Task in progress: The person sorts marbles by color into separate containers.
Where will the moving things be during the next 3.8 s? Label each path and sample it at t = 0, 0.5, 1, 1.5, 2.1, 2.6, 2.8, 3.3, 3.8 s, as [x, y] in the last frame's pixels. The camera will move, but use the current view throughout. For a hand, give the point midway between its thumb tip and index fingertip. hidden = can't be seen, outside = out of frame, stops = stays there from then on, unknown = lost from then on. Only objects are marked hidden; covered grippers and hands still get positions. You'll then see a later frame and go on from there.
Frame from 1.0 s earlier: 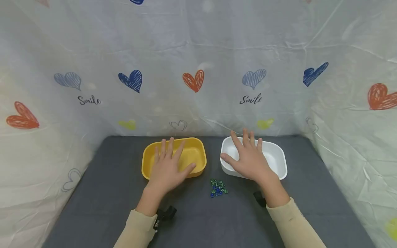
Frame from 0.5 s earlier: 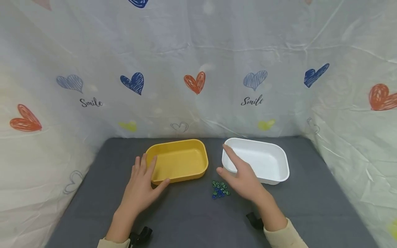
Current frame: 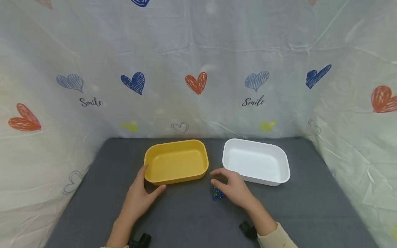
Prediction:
right hand: [209, 179] [211, 181] [210, 183] [209, 185] [202, 176] [184, 156] [180, 156] [184, 156] [186, 157]

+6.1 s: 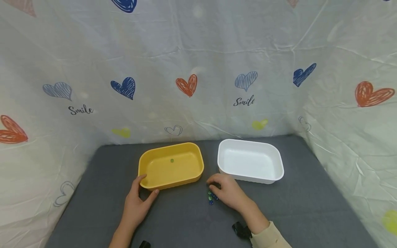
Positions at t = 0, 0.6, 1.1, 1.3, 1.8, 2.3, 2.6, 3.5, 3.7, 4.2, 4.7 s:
right hand: [207, 185] [209, 186] [209, 186] [209, 186] [206, 185] [204, 176] [197, 168] [180, 163] [180, 163] [184, 163] [188, 166]

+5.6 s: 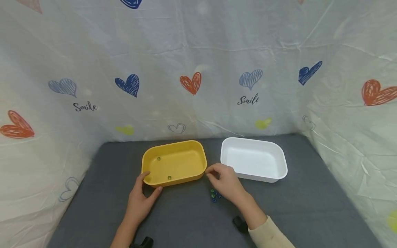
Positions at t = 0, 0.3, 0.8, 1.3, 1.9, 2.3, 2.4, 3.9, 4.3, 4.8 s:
right hand: [205, 175] [207, 182] [206, 188] [207, 188] [207, 187] [206, 184] [205, 183] [185, 159] stops

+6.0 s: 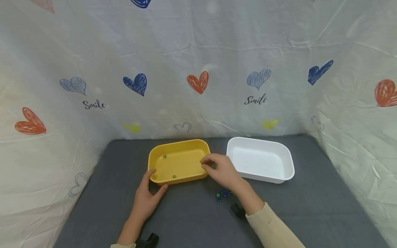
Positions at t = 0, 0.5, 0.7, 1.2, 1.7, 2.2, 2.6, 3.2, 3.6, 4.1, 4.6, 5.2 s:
right hand: [200, 166] [207, 178] [209, 182] [212, 190] [212, 193] [213, 196] [212, 195] [212, 190] [210, 187] [201, 177] [194, 165] [188, 160]

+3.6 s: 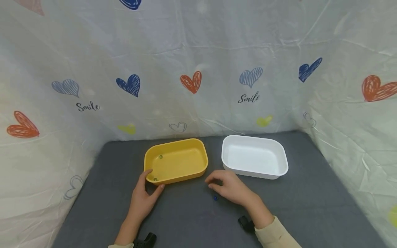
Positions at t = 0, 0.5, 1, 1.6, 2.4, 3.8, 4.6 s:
right hand: [206, 185] [197, 175] [189, 164] [184, 160] [186, 161] [203, 174] [215, 183]

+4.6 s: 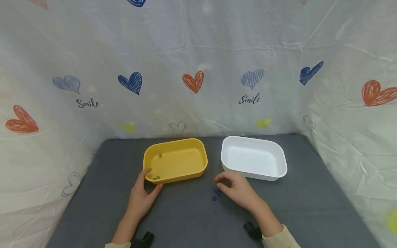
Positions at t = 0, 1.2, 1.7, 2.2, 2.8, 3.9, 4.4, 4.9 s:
green glass marble: hidden hidden hidden hidden hidden [191, 161] [186, 172] [186, 172]
right hand: [214, 184] [218, 186] [217, 186] [216, 185] [210, 180] [188, 161] stops

